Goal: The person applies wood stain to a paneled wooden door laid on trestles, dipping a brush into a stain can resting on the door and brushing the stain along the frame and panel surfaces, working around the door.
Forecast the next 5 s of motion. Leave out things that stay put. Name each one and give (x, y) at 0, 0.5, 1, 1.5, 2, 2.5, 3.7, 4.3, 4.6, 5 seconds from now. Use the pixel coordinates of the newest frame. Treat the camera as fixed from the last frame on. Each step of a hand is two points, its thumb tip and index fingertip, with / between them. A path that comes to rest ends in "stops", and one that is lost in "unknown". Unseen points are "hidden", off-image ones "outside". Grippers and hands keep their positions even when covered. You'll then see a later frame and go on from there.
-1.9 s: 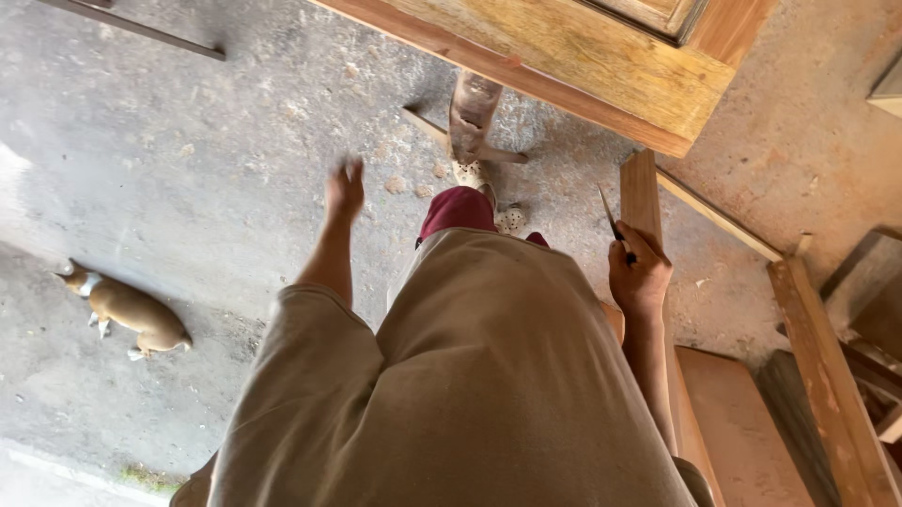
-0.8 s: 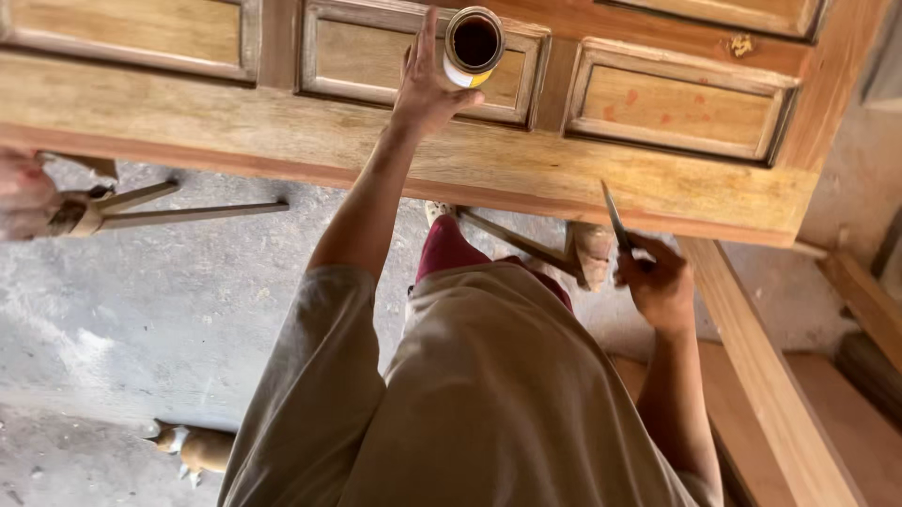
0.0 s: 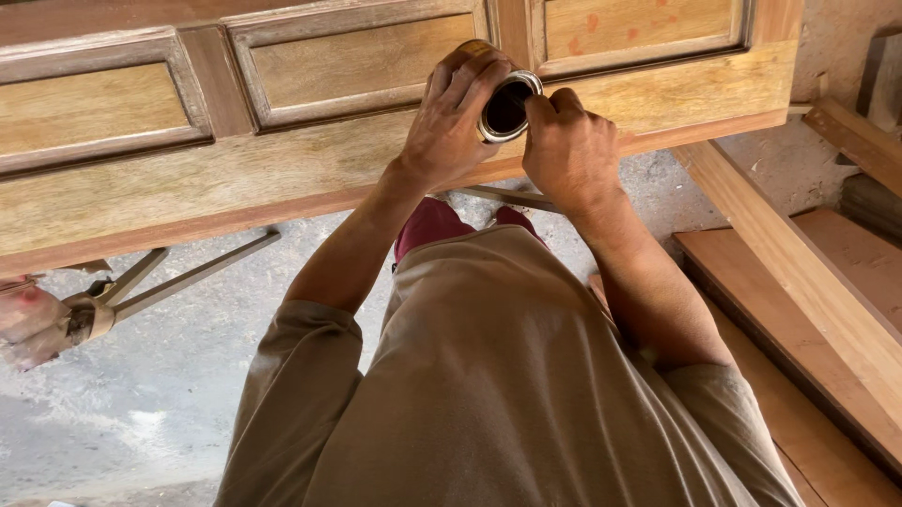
yellow stain can: (499, 96) (486, 96) (336, 70) (300, 75) stops
black-handled knife: (527, 101) (565, 136) (708, 245) (718, 196) (700, 177) (693, 181) (692, 174) (696, 176) (698, 174) (682, 179)
left hand: (503, 127)/(504, 60) (504, 127)/(478, 56) (356, 118)/(282, 50) (409, 117)/(352, 101) (391, 122)/(345, 115) stops
right hand: (538, 120)/(538, 122) (591, 142)/(586, 133) (711, 229)/(710, 224) (721, 211)/(719, 205) (700, 196)/(706, 183) (692, 199)/(693, 187) (697, 189)/(697, 177) stops

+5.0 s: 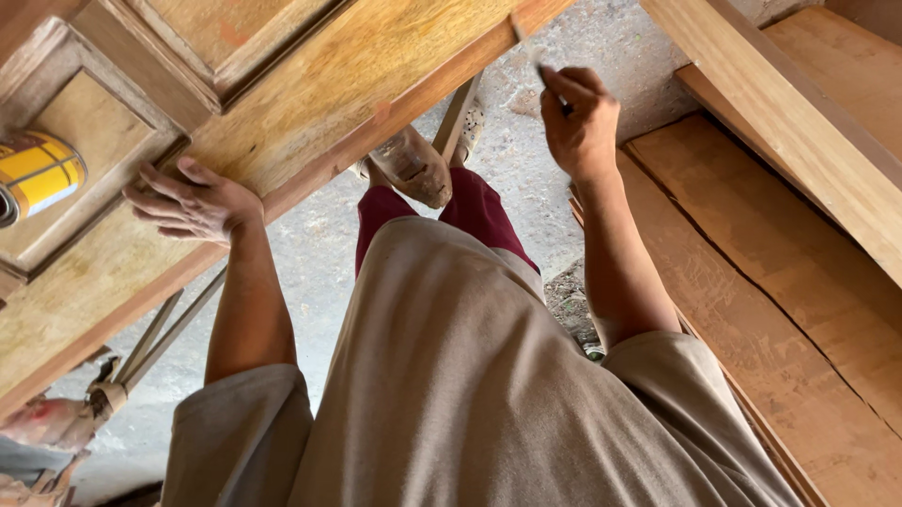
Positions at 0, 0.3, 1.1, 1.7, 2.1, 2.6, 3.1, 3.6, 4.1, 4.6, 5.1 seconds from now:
black-handled knife: (540, 65) (541, 72) (566, 47) (584, 38) (585, 36) (583, 42) (528, 93) (443, 164) (385, 196) (379, 162) (381, 167)
left hand: (178, 156)/(142, 165) (179, 156)/(141, 163) (176, 157)/(139, 167) (176, 158)/(138, 167) (175, 158)/(139, 166) (175, 158)/(140, 165) (183, 146)/(138, 156) (205, 122)/(151, 133) (118, 201)/(41, 211) (95, 198)/(44, 217) (97, 200)/(45, 218)
right hand: (560, 73)/(553, 62) (561, 85)/(555, 70) (566, 69)/(563, 50) (588, 60)/(583, 40) (585, 58)/(580, 39) (587, 66)/(580, 50) (548, 119)/(539, 96) (464, 177)/(448, 160) (403, 211)/(389, 194) (402, 186)/(386, 164) (400, 187)/(387, 170)

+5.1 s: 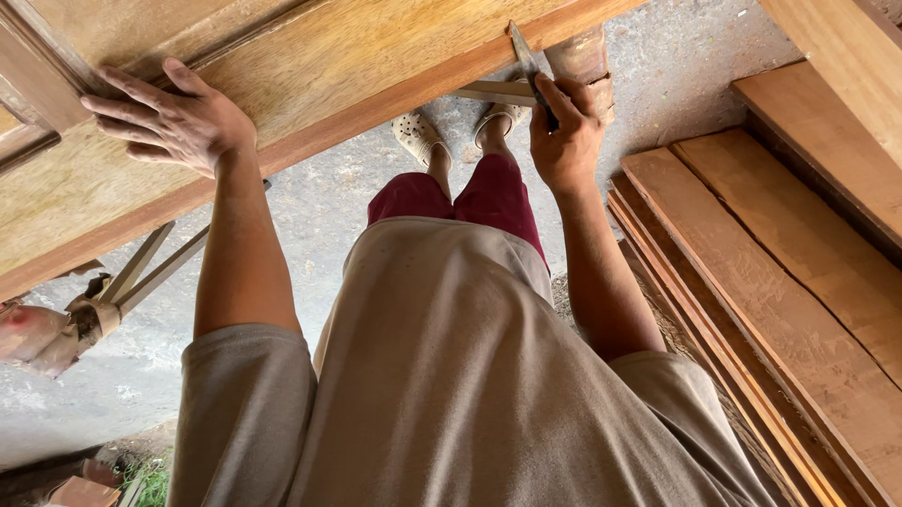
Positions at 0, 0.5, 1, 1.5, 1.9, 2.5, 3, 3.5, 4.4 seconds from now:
black-handled knife: (533, 75) (534, 78) (526, 79) (527, 79) (549, 69) (559, 65) (518, 82) (537, 69) (528, 78)
right hand: (543, 104)/(542, 79) (540, 111)/(536, 85) (536, 107)/(532, 81) (541, 108)/(536, 79) (555, 104)/(551, 75) (558, 100)/(555, 73) (533, 107)/(525, 84) (542, 102)/(536, 76) (542, 106)/(534, 81)

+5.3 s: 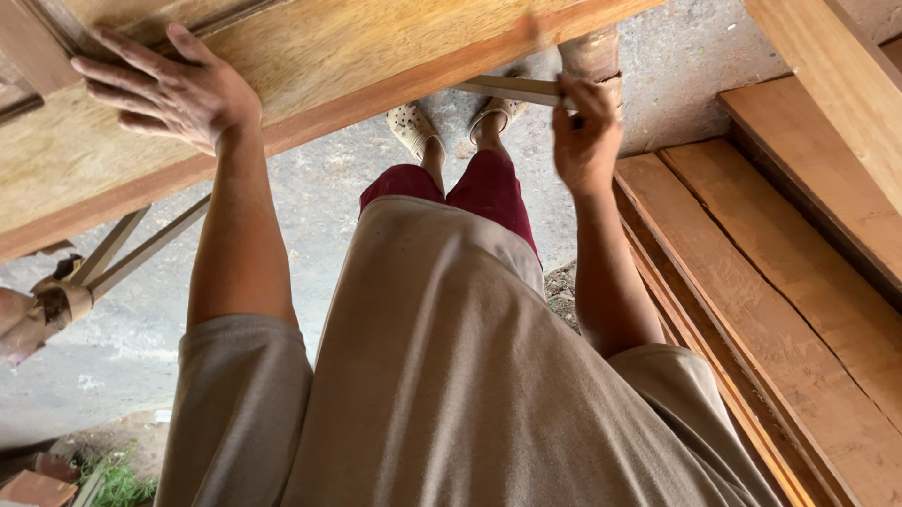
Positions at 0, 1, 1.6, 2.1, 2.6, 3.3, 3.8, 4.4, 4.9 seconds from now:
black-handled knife: (554, 73) (525, 76) (497, 90) (504, 84) (536, 82) (573, 86) outside (502, 17) outside
left hand: (168, 22)/(81, 25) (172, 23)/(86, 26) (173, 21)/(84, 25) (179, 24)/(94, 32) (187, 15)/(106, 29) (224, 43)/(161, 19) (318, 71)/(256, 61) outside outside
right hand: (564, 104)/(557, 76) (537, 105)/(526, 79) (518, 114)/(508, 91) (520, 113)/(511, 88) (539, 114)/(529, 88) (589, 101)/(577, 77) (588, 9)/outside (511, 46)/(501, 13) outside

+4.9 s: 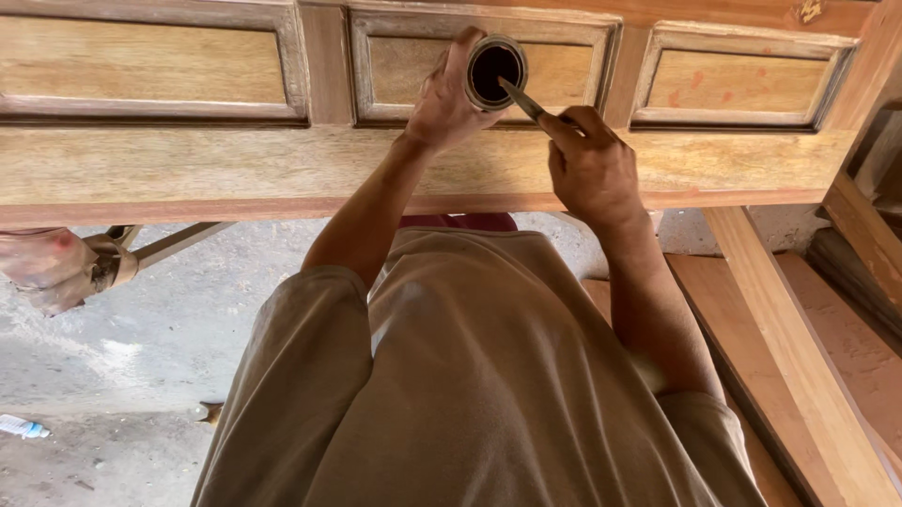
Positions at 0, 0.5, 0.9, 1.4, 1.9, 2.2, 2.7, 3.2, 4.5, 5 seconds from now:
yellow stain can: (492, 72) (496, 71) (497, 70) (524, 96) (515, 96) (512, 97) (499, 90) (508, 96) (123, 38) (127, 32)
black-handled knife: (536, 108) (560, 119) (567, 123) (578, 137) (556, 146) (563, 141) (532, 110) (525, 109) (550, 183) (591, 216)
left hand: (511, 95)/(487, 33) (519, 99)/(486, 31) (516, 91)/(489, 32) (535, 104)/(537, 65) (517, 110)/(529, 64) (516, 123)/(521, 63) (504, 119)/(490, 49) (514, 117)/(508, 62) (167, 61)/(43, 25) (201, 171)/(130, 145)
right hand: (551, 138)/(543, 120) (572, 133)/(566, 137) (580, 139)/(571, 113) (597, 155)/(590, 133) (580, 161)/(568, 145) (589, 169)/(581, 150) (547, 117)/(546, 117) (528, 112)/(533, 109) (572, 202)/(566, 196) (609, 234)/(600, 228)

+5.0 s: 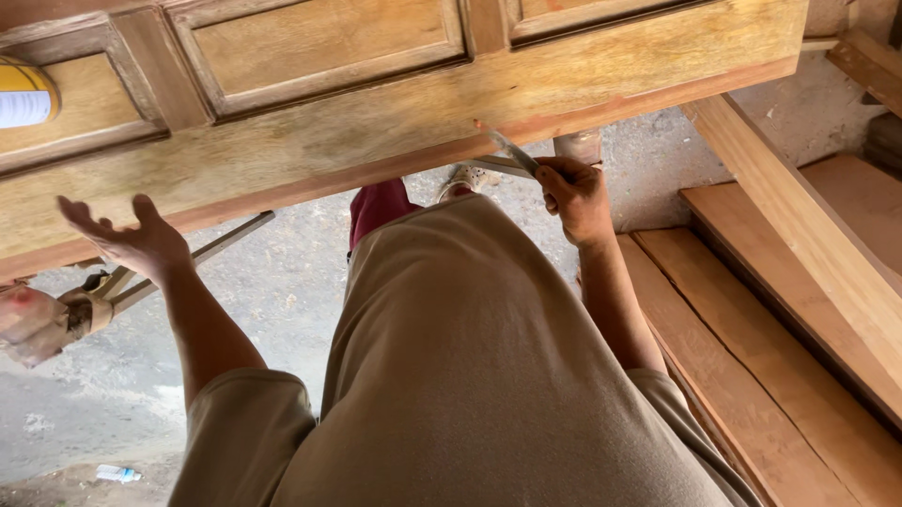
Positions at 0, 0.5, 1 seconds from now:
black-handled knife: (520, 156) (588, 143) (556, 147)
left hand: (140, 207)/(58, 196) (290, 285)/(259, 278) (306, 295)/(285, 284)
right hand: (543, 170)/(535, 167) (607, 159)/(597, 150) (567, 174)/(566, 163)

